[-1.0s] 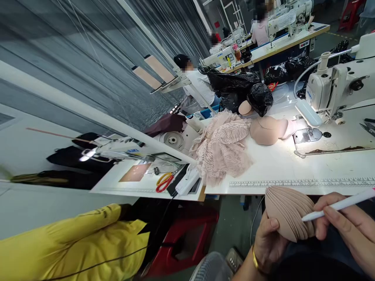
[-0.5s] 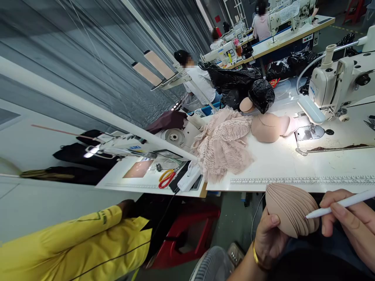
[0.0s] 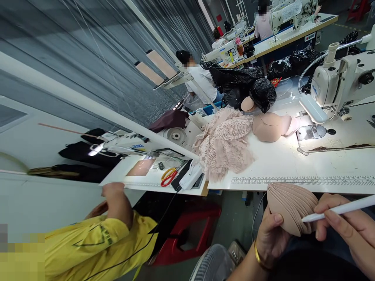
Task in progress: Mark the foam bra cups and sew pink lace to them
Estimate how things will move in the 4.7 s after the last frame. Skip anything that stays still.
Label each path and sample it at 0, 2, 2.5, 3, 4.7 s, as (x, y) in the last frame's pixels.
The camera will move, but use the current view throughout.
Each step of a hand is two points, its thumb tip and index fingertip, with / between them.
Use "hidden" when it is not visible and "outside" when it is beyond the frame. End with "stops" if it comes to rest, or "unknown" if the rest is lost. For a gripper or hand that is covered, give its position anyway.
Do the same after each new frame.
white marking pen with pink end: (340, 209) hidden hidden (342, 117) (342, 117)
stack of beige foam bra cups: (292, 208) (285, 79) (284, 92) stops
left hand: (282, 215)/(289, 190) (279, 62)/(277, 65) (292, 104)/(287, 103) (291, 145)/(292, 145) (252, 156)/(262, 146)

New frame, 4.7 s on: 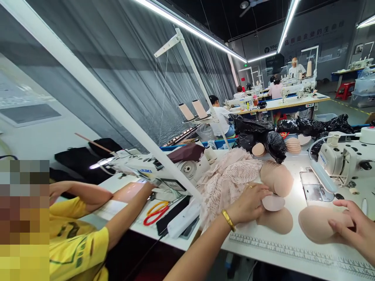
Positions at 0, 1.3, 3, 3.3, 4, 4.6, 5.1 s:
stack of beige foam bra cups: (277, 179) (277, 180) (272, 199) (270, 198) (273, 202) (270, 196) (270, 196)
left hand: (260, 208)/(273, 198) (282, 197)/(274, 191) (250, 203)/(258, 204) (251, 202)/(257, 204) (254, 202)/(260, 205) (254, 199)/(259, 201) (251, 199)/(259, 201)
right hand: (332, 219)/(332, 206) (292, 194)/(283, 170) unknown

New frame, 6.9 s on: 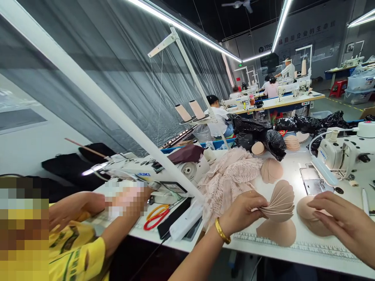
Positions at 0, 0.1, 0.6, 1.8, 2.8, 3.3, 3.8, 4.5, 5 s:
white marking pen with pink end: (365, 202) (365, 202) (365, 202) (365, 202) (366, 274) outside outside outside outside
stack of beige foam bra cups: (315, 216) (318, 216) (327, 214) (318, 272) outside outside outside outside outside
stack of beige foam bra cups: (279, 202) (282, 210) (275, 220) (275, 216) stops
left hand: (271, 215)/(271, 211) (274, 224)/(274, 220) (272, 229)/(262, 201) (317, 277)/(324, 262) outside outside outside outside/(312, 280) outside/(305, 270)
right hand: (319, 213)/(308, 208) (305, 217)/(296, 220) (290, 211)/(288, 217) (337, 276)/(319, 257) outside/(357, 268) outside outside outside outside

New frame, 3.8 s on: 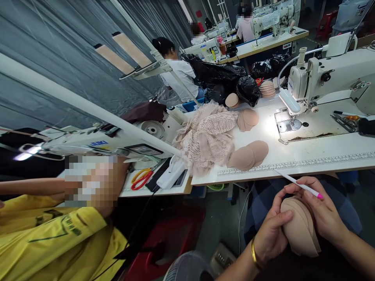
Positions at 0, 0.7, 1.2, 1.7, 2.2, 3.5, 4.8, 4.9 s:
white marking pen with pink end: (300, 184) (305, 209) (303, 201) (313, 179) (321, 161) (318, 163) (310, 160) (311, 162)
stack of beige foam bra cups: (299, 226) (286, 209) (283, 203) (287, 210) (288, 201) (284, 197) stops
left hand: (291, 214)/(291, 192) (271, 200)/(274, 187) (270, 199)/(270, 183) (273, 215)/(275, 184) (277, 213)/(277, 182) stops
right hand: (306, 189)/(298, 183) (300, 221)/(299, 218) (295, 212)/(298, 216) unknown

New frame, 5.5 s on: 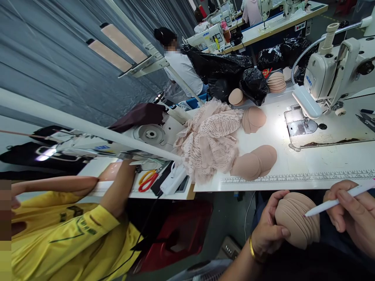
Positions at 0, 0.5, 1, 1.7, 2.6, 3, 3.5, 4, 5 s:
white marking pen with pink end: (340, 199) (337, 203) (337, 203) (338, 196) (349, 177) (330, 177) (339, 178) (335, 188) (332, 192)
stack of beige foam bra cups: (297, 219) (297, 218) (297, 218) (303, 226) (290, 207) (292, 214) (294, 216) (293, 214) (294, 212)
left hand: (291, 239)/(287, 195) (290, 237)/(286, 195) (291, 236)/(286, 194) (298, 250)/(287, 188) (280, 226)/(287, 185) (288, 242)/(290, 192) (290, 244)/(292, 200) (290, 240)/(291, 194) (292, 239)/(291, 193)
right hand: (337, 190)/(328, 205) (336, 195)/(327, 208) (336, 194)/(327, 208) (328, 211)/(318, 195) (348, 179)/(338, 174) (332, 167)/(321, 179) (336, 170)/(325, 183) (335, 177)/(326, 190) (330, 184)/(320, 197)

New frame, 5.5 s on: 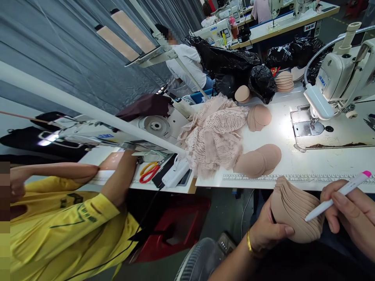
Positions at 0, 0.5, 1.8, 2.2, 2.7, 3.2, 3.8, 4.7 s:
white marking pen with pink end: (337, 196) (337, 204) (318, 167) (302, 166) (327, 203) (326, 194) (339, 198) (358, 199)
stack of beige foam bra cups: (296, 211) (296, 210) (234, 122) stops
stack of beige foam bra cups: (258, 160) (258, 160) (272, 165) (289, 172) (314, 242) (318, 233) (316, 233) (301, 217)
left hand: (296, 235)/(295, 190) (296, 234)/(294, 191) (269, 185)/(264, 160) (296, 183)/(292, 162) (299, 223)/(307, 202) (304, 215)/(310, 197) (288, 199)/(302, 191) (274, 205)/(299, 201)
right hand: (336, 190)/(324, 202) (336, 198)/(324, 208) (301, 165)/(293, 153) (291, 174)/(287, 159) (318, 211)/(309, 193) (323, 193)/(313, 183) (328, 201)/(320, 186) (356, 200)/(354, 196)

